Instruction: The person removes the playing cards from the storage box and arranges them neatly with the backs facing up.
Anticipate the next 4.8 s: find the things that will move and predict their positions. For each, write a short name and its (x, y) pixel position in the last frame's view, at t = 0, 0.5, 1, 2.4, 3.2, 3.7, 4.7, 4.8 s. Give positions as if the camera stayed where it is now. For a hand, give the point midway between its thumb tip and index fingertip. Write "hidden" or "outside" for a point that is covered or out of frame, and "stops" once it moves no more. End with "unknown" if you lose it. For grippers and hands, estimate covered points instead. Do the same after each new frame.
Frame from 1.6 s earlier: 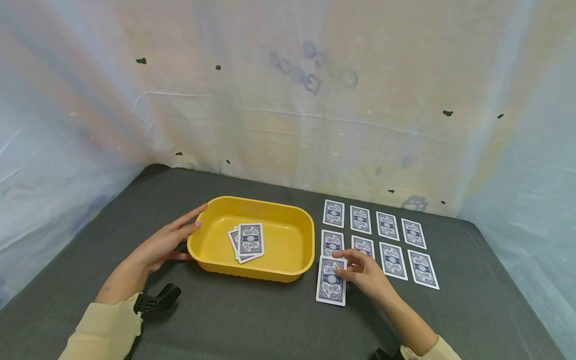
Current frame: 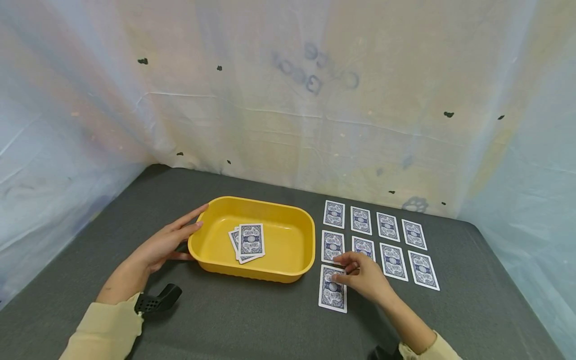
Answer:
right hand: (330, 272) (319, 252) (309, 244) (276, 233) (258, 238) (251, 237) (256, 238) (257, 235)

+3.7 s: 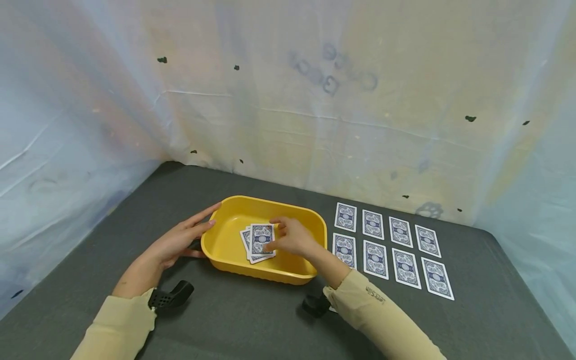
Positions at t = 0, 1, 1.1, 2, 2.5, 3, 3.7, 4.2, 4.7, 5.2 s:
blue-backed playing card: (263, 239) (265, 244) (265, 243) (273, 238) (283, 235) (295, 234) (312, 244) (322, 253) (332, 264) (345, 275)
right hand: (262, 237) (267, 238) (268, 235) (278, 225) (288, 222) (300, 221) (319, 231) (327, 239) (337, 250) (349, 261)

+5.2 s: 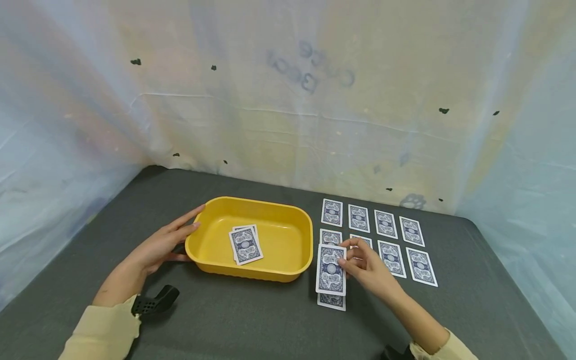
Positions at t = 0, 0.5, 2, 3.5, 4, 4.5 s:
blue-backed playing card: (331, 270) (349, 280) (369, 295) (376, 292) stops
right hand: (335, 256) (352, 265) (369, 282) (326, 239) (296, 227) (271, 221)

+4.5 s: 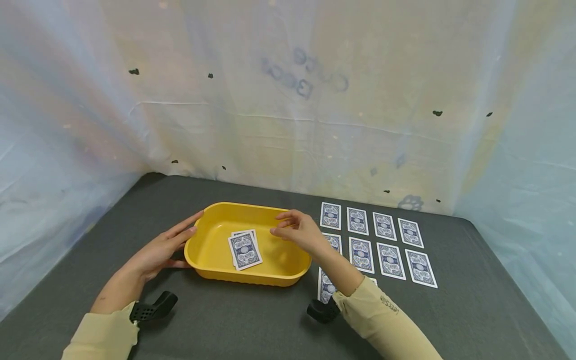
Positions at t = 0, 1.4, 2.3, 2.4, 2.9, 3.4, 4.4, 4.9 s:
blue-backed playing card: (246, 251) (246, 251) (245, 247) (245, 247) (250, 249) (259, 247) (276, 238) (286, 236)
right hand: (270, 225) (241, 237) (243, 247) (244, 246) (250, 240) (261, 238) (281, 232) (292, 229)

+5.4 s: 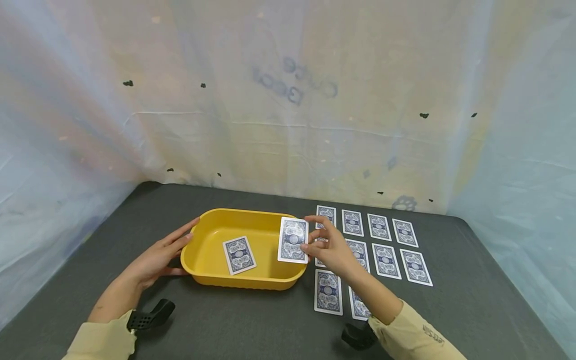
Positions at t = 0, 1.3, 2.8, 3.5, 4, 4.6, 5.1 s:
blue-backed playing card: (293, 240) (330, 251) (361, 271) (378, 283) (389, 293) (394, 298) (394, 299)
right hand: (299, 234) (335, 244) (367, 264) (383, 276) (393, 285) (399, 291) (397, 293)

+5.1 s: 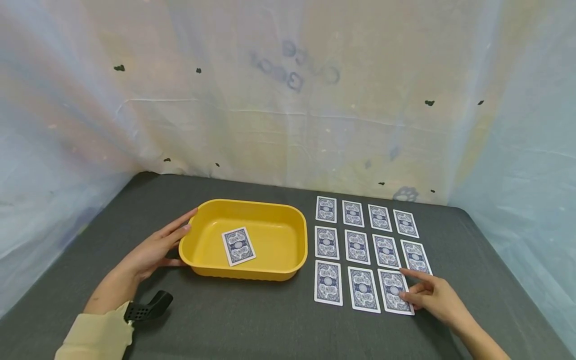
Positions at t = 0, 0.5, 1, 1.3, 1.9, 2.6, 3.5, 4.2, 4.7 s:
right hand: (398, 284) (398, 285) (399, 285) (398, 281) (384, 262) (363, 253) (328, 238) (305, 229) (284, 225)

